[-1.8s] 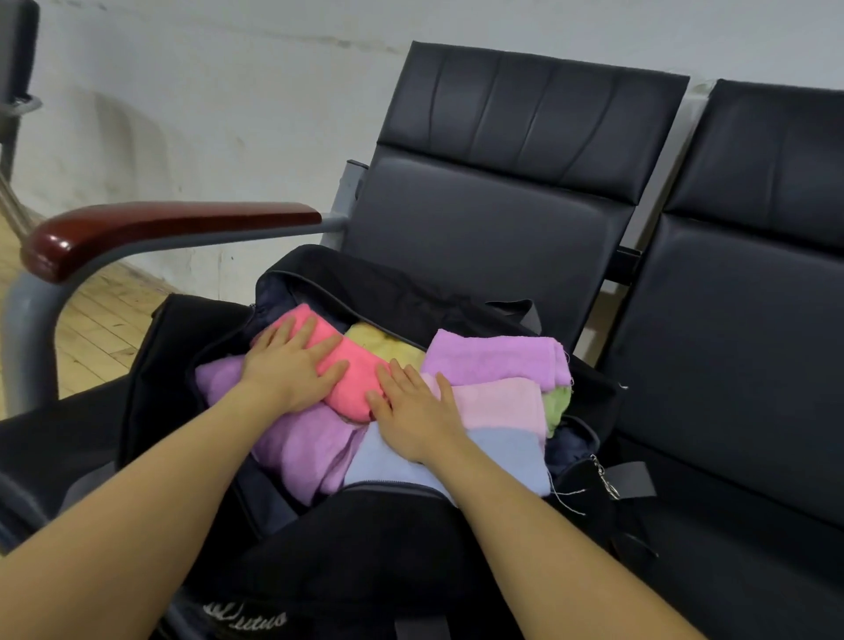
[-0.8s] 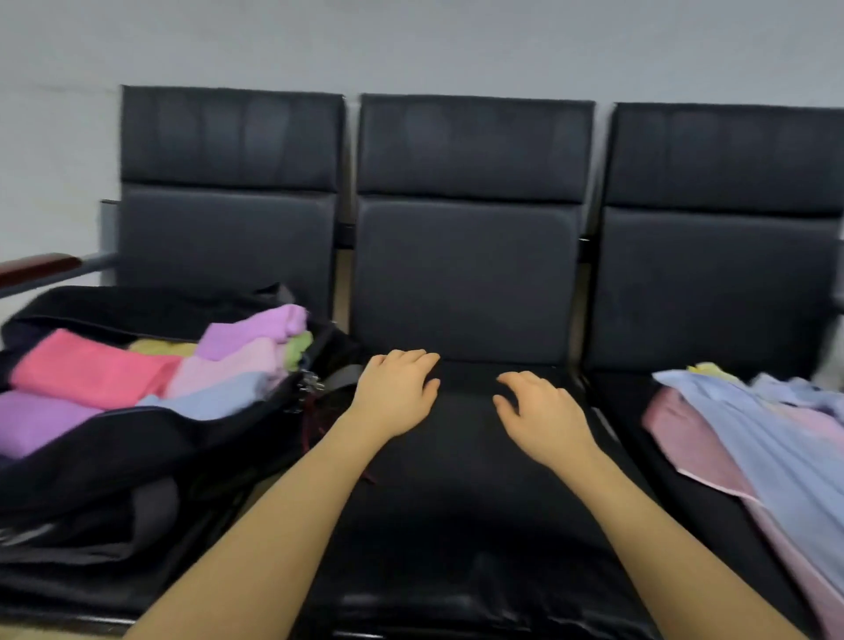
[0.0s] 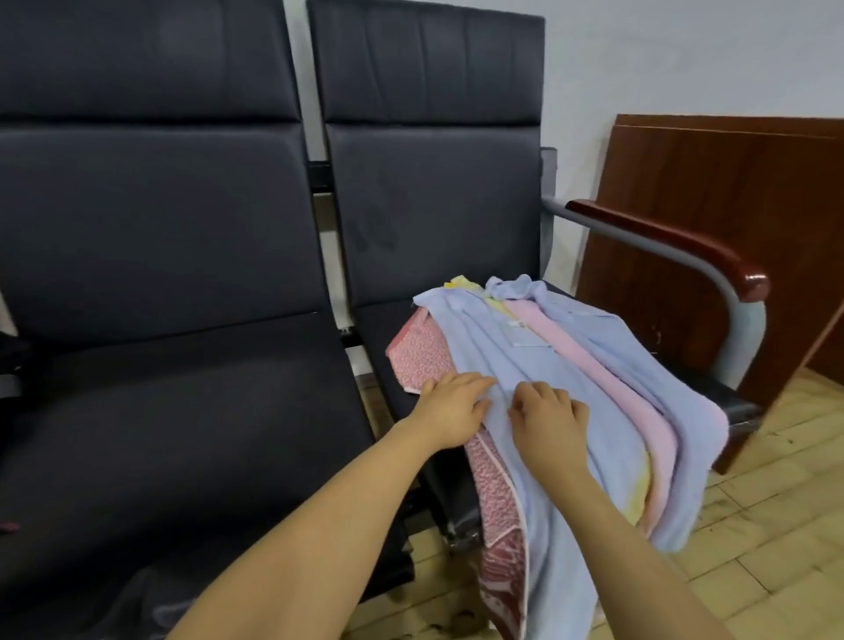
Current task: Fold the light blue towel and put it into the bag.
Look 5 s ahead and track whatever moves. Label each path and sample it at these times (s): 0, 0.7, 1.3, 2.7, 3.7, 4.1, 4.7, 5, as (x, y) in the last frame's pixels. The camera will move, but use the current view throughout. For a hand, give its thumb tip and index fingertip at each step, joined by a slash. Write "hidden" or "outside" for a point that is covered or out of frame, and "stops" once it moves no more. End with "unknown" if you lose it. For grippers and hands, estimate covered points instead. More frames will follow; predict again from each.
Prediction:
light blue towel: (561, 416) (533, 429) (406, 453) (259, 496) (192, 524) (107, 523) (116, 545) (120, 536)
left hand: (485, 395)/(493, 373) (458, 379)/(449, 404) (204, 411)/(210, 437) (118, 504)/(120, 461) (8, 412)/(11, 401) (9, 385)/(24, 380) outside outside
right hand: (513, 436)/(519, 426) (494, 396)/(501, 389) (267, 419)/(273, 438) (226, 468)/(227, 435) (135, 413)/(135, 426) outside (59, 480)/(74, 484) (79, 380)/(88, 375)

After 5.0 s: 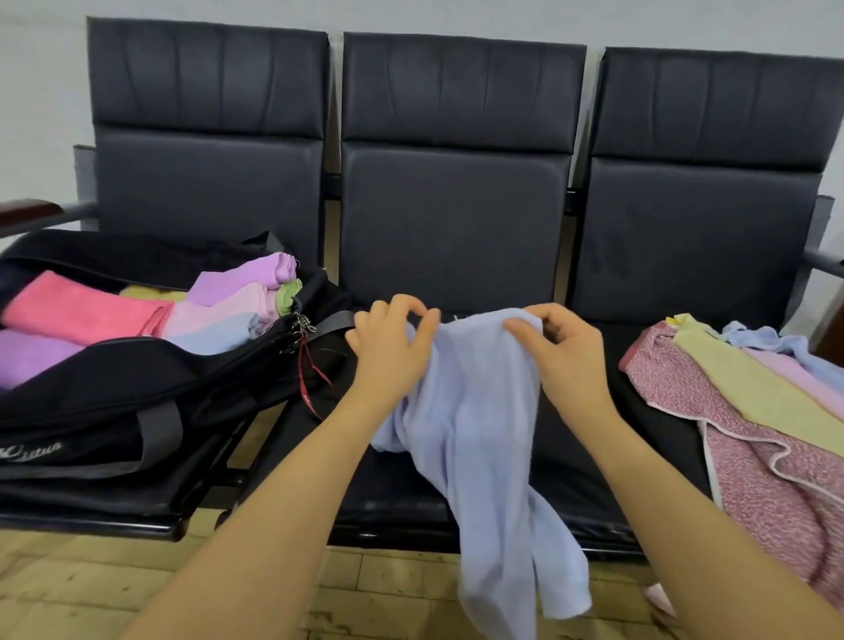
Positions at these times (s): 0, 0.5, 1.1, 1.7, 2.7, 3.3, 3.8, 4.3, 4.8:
light blue towel: (481, 435) (496, 452) (490, 464) (474, 468) (492, 499) (488, 460) (499, 450) (493, 344) (495, 311)
left hand: (431, 308)/(425, 318) (481, 301)/(489, 322) (421, 345)/(436, 343) (415, 339)/(419, 331) (467, 422)/(446, 418) (448, 336)/(453, 338) (435, 287)/(441, 277) (364, 152)/(371, 132) (340, 88)/(332, 50)
right hand: (509, 320)/(509, 318) (497, 308)/(498, 301) (514, 322)/(506, 308) (442, 346)/(441, 354) (484, 384)/(488, 394) (508, 334)/(506, 339) (565, 290)/(552, 272) (697, 141)/(709, 112) (776, 148)/(829, 72)

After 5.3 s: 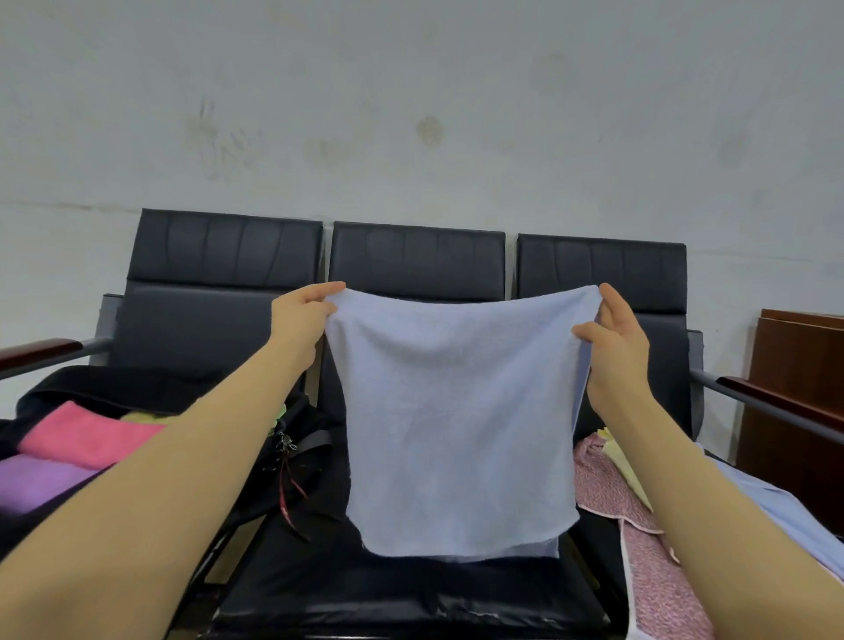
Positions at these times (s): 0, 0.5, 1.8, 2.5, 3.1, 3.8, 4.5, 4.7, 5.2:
light blue towel: (462, 422) (451, 441) (454, 463) (457, 440) (439, 505) (432, 510) (431, 368) (423, 416) (423, 512)
left hand: (327, 313)/(341, 285) (344, 317)/(336, 294) (338, 313)/(333, 325) (317, 272)/(317, 261) (313, 340)/(315, 332) (312, 360)/(318, 361) (330, 337)/(335, 334) (324, 386)/(328, 385) (327, 464)/(323, 467)
right hand: (577, 334)/(601, 289) (581, 342)/(592, 311) (594, 344)/(585, 342) (619, 302)/(621, 287) (590, 360)/(586, 345) (560, 378)/(559, 376) (538, 342)/(532, 341) (538, 388)/(530, 387) (520, 464)/(512, 468)

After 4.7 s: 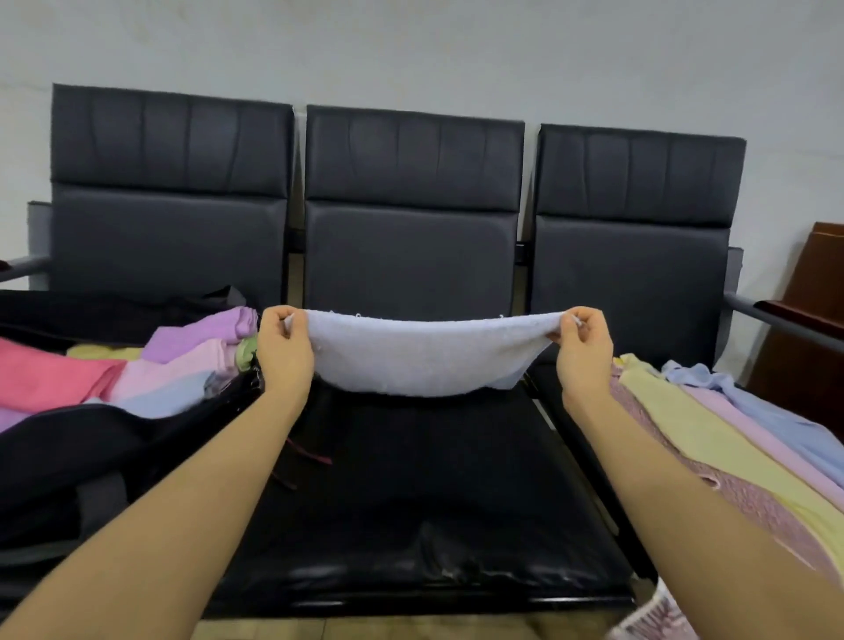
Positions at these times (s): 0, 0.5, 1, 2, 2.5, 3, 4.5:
light blue towel: (425, 354) (424, 457) (422, 448) (430, 479) (415, 470) (407, 472) (436, 460)
left hand: (297, 317)/(302, 316) (311, 406)/(307, 408) (328, 404)/(318, 392) (344, 455)/(336, 427) (348, 419)/(345, 397) (385, 406)/(389, 381) (414, 444)/(407, 471)
right hand: (570, 319)/(562, 319) (537, 404)/(527, 409) (508, 382)/(506, 378) (465, 470)/(459, 447) (435, 480)/(432, 454) (430, 467)/(429, 454) (451, 450)/(447, 443)

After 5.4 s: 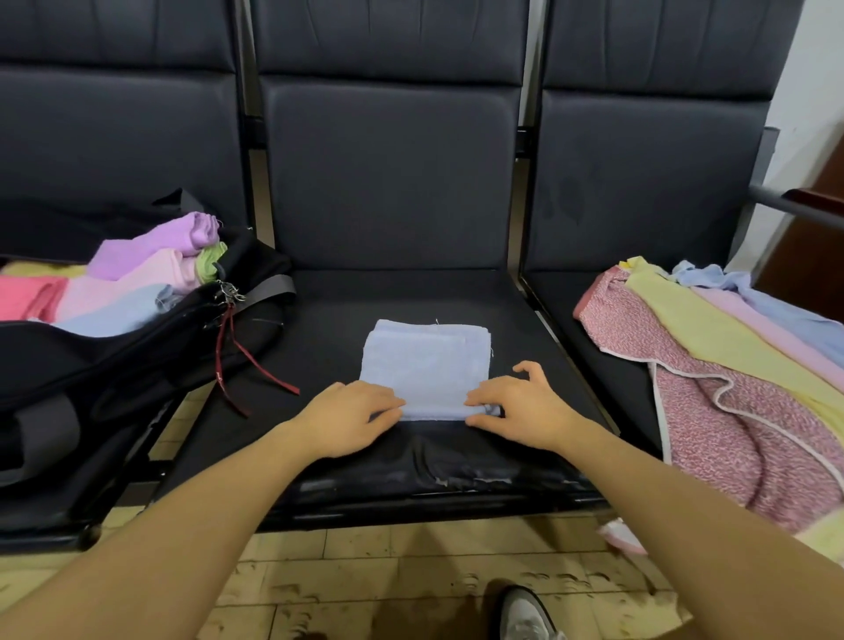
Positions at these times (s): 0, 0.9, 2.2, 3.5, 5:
light blue towel: (427, 372) (440, 370) (441, 375) (311, 296) (172, 325)
left hand: (402, 407)/(404, 410) (394, 384)/(389, 385) (400, 353)/(383, 342) (227, 291)/(215, 278) (96, 308)/(99, 287)
right hand: (465, 410)/(463, 396) (490, 373)/(490, 380) (467, 348)/(502, 344) (335, 262)/(363, 263) (136, 294)/(148, 273)

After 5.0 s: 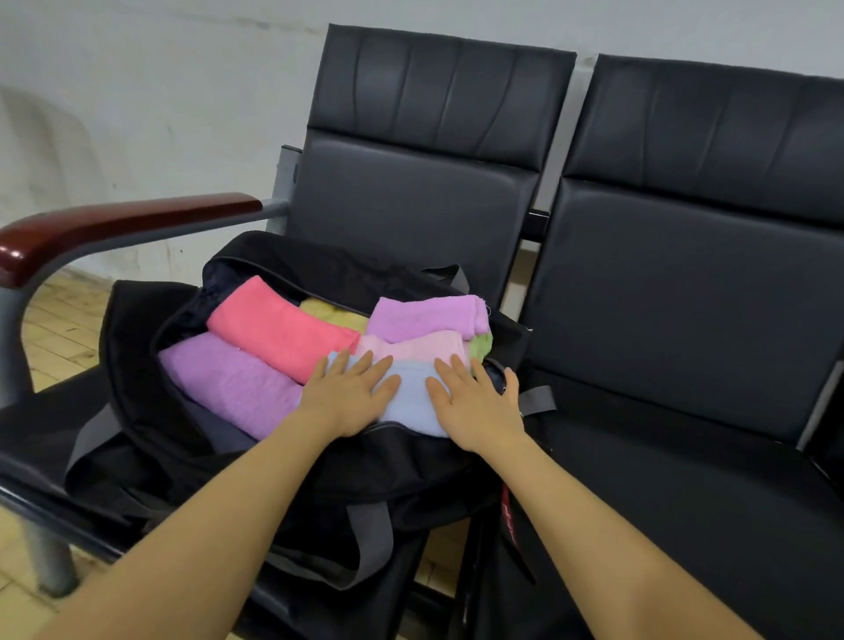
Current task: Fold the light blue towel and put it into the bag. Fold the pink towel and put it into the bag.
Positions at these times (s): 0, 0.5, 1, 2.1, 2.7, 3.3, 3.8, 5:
light blue towel: (411, 393) (357, 363) stops
left hand: (392, 379)/(390, 353) (479, 368)/(474, 352) outside outside outside outside (727, 480)/(720, 497) (759, 471)/(792, 459)
right hand: (436, 379)/(438, 354) (544, 398)/(550, 368) outside outside outside outside outside outside

